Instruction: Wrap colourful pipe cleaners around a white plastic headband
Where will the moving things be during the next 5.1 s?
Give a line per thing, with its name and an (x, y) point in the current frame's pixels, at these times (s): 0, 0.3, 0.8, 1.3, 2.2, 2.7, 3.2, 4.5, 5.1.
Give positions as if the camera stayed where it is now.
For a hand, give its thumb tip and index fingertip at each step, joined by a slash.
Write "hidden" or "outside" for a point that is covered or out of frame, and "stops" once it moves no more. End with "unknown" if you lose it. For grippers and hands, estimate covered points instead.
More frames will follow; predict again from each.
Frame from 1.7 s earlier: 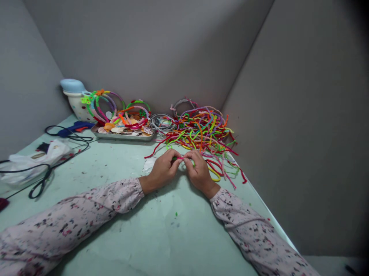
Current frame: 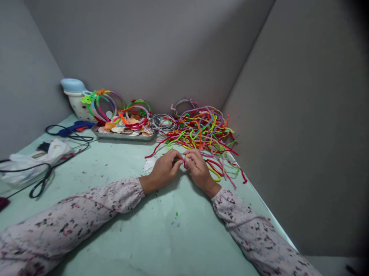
thin white plastic headband: (183, 156) (183, 156) (184, 155) (184, 156) (188, 156) (183, 154) (182, 157) (183, 149) (185, 148)
left hand: (181, 161)/(182, 161) (181, 161)/(182, 161) (181, 161)/(182, 161) (182, 161)/(183, 162) (181, 158)/(182, 160) (175, 152)/(177, 152) stops
right hand: (188, 158)/(184, 162) (188, 159)/(185, 163) (188, 158)/(185, 164) (188, 158)/(185, 163) (197, 152)/(192, 151) (190, 157)/(185, 155) (183, 166)/(178, 163) (188, 158)/(186, 150) (203, 151)/(203, 145)

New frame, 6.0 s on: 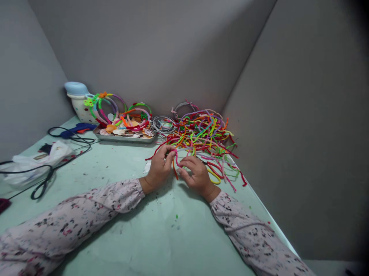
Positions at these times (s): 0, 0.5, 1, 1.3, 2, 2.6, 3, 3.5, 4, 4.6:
pink pipe cleaner: (179, 165) (179, 167) (186, 167) (191, 174) (185, 176) (184, 177) (180, 162) (183, 161) (186, 173) (199, 176)
left hand: (174, 152)/(175, 151) (173, 151)/(174, 151) (172, 151)/(173, 151) (173, 152)/(175, 151) (178, 156)/(180, 156) (180, 157)/(182, 159) (179, 157)/(181, 158) (180, 157)/(182, 158) (176, 153)/(177, 155) (171, 150)/(173, 150)
right hand: (180, 170)/(178, 168) (182, 172)/(178, 170) (191, 161)/(181, 168) (193, 162)/(184, 163) (187, 163)/(186, 160) (187, 164)/(185, 162) (181, 169)/(180, 167) (184, 166)/(185, 172) (189, 162)/(183, 164) (189, 173)/(191, 176)

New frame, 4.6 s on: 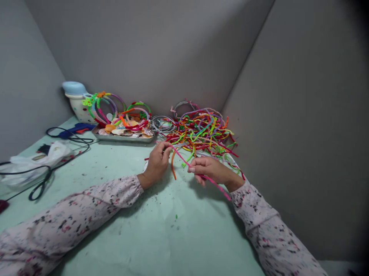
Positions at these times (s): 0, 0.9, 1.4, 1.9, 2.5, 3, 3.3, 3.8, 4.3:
pink pipe cleaner: (199, 173) (188, 157) (186, 160) (189, 150) (197, 141) (183, 135) (184, 134) (179, 136) (180, 134)
left hand: (171, 148)/(172, 148) (167, 138)/(169, 139) (170, 138)/(172, 138) (171, 138)/(173, 140) (170, 140)/(172, 142) (171, 143)/(173, 145) stops
right hand: (189, 170)/(191, 174) (183, 136)/(181, 134) (176, 140)/(174, 137) (177, 141)/(174, 137) (175, 141)/(174, 140) (174, 142)/(176, 143) stops

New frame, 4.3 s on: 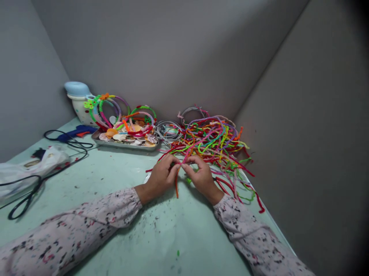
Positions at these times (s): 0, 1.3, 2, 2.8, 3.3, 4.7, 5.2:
pink pipe cleaner: (189, 153) (186, 146) (185, 148) (185, 148) (180, 156) (178, 162) (181, 162)
right hand: (184, 164)/(186, 163) (185, 171)/(180, 168) stops

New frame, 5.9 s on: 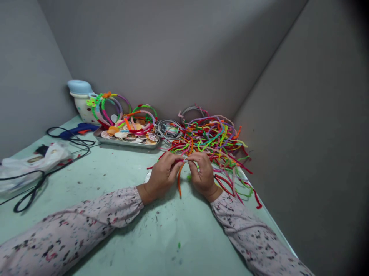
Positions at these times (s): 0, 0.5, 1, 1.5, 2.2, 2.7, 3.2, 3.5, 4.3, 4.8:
pink pipe cleaner: (181, 160) (182, 159) (184, 159) (184, 159) (180, 164) (181, 164) (191, 181) (197, 183) (192, 187) (193, 190)
left hand: (181, 163)/(184, 160) (181, 163)/(184, 163) (181, 162)/(183, 162) (179, 162)/(181, 162) (173, 157)/(174, 158) (178, 160)/(180, 160) (177, 159)/(179, 161) (177, 159)/(179, 161) (180, 163)/(183, 162) (180, 163)/(183, 163)
right hand: (191, 162)/(187, 160) (190, 163)/(187, 161) (190, 162)/(187, 159) (181, 169)/(180, 156) (182, 168)/(184, 172) (180, 168)/(182, 174) (182, 170)/(186, 179) (192, 177)/(183, 180) (185, 165)/(183, 163) (185, 168)/(181, 164)

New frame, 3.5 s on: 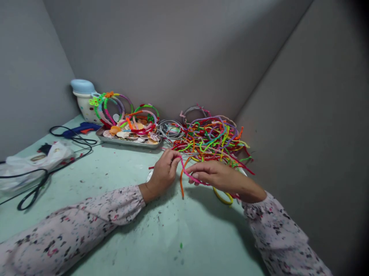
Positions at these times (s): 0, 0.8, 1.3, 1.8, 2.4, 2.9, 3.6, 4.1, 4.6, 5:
pink pipe cleaner: (199, 182) (194, 186) (196, 188) (199, 184) (207, 170) (199, 150) (208, 151) (208, 153) (200, 149) (196, 149)
left hand: (179, 157)/(181, 159) (182, 161)/(185, 161) (182, 161)/(185, 162) (183, 161)/(185, 163) (182, 161)/(185, 163) (182, 162)/(184, 163) (183, 163)/(183, 162) stops
right hand: (195, 175)/(185, 178) (187, 163)/(185, 161) (187, 166)/(183, 162) (188, 165)/(185, 160) (187, 163)/(185, 161) (186, 163)/(187, 163) (187, 162)/(185, 162) (186, 163)/(185, 163) (188, 162)/(191, 166) (188, 161)/(191, 166)

